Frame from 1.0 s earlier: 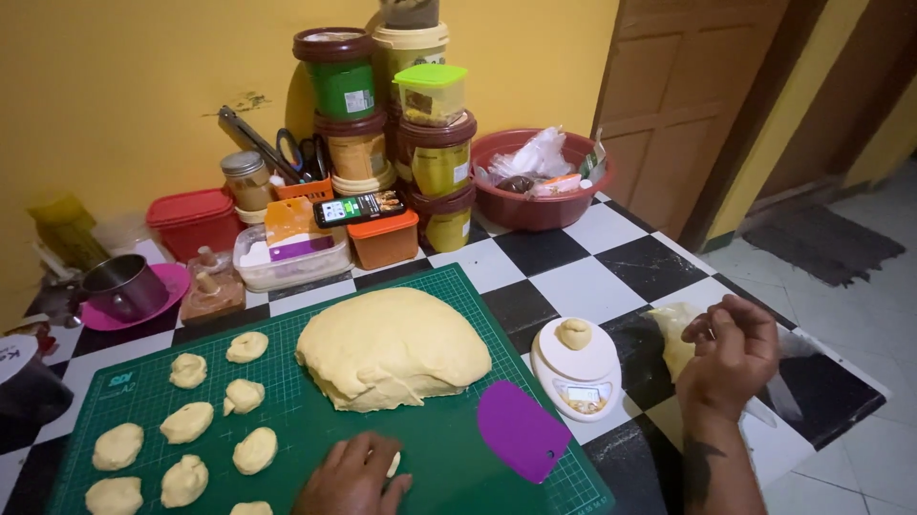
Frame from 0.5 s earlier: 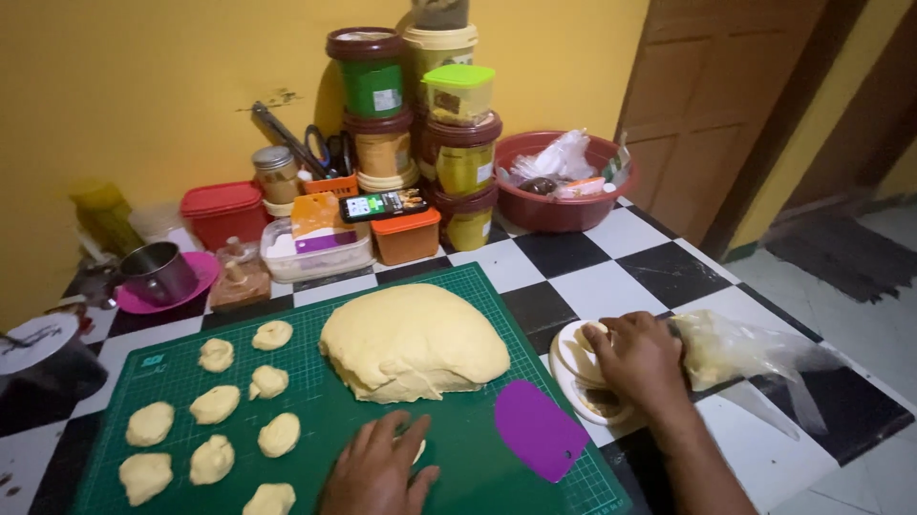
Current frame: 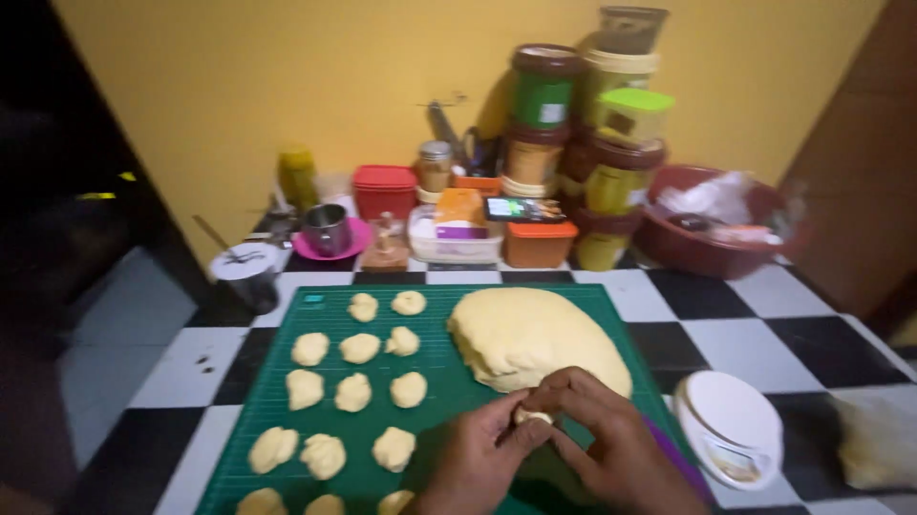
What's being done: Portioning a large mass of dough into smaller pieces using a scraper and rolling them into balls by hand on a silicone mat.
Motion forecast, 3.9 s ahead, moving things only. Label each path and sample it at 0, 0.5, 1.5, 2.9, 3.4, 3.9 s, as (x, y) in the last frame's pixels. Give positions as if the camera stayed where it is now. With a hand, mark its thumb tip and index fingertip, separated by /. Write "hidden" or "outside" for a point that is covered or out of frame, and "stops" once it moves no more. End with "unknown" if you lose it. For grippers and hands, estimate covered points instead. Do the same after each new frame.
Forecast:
small pale dough ball: (534, 419) (513, 389) (521, 408) (520, 417) (501, 400) (513, 423)
left hand: (548, 418)/(556, 390) (513, 408)/(509, 366) (517, 414)/(503, 437) (515, 395)/(526, 374) (480, 378)/(516, 385) (499, 395)/(510, 386)
right hand: (537, 425)/(520, 410) (529, 412)/(530, 396) (523, 428)/(512, 385) (535, 407)/(551, 354) (521, 427)/(548, 347) (555, 373)/(551, 352)

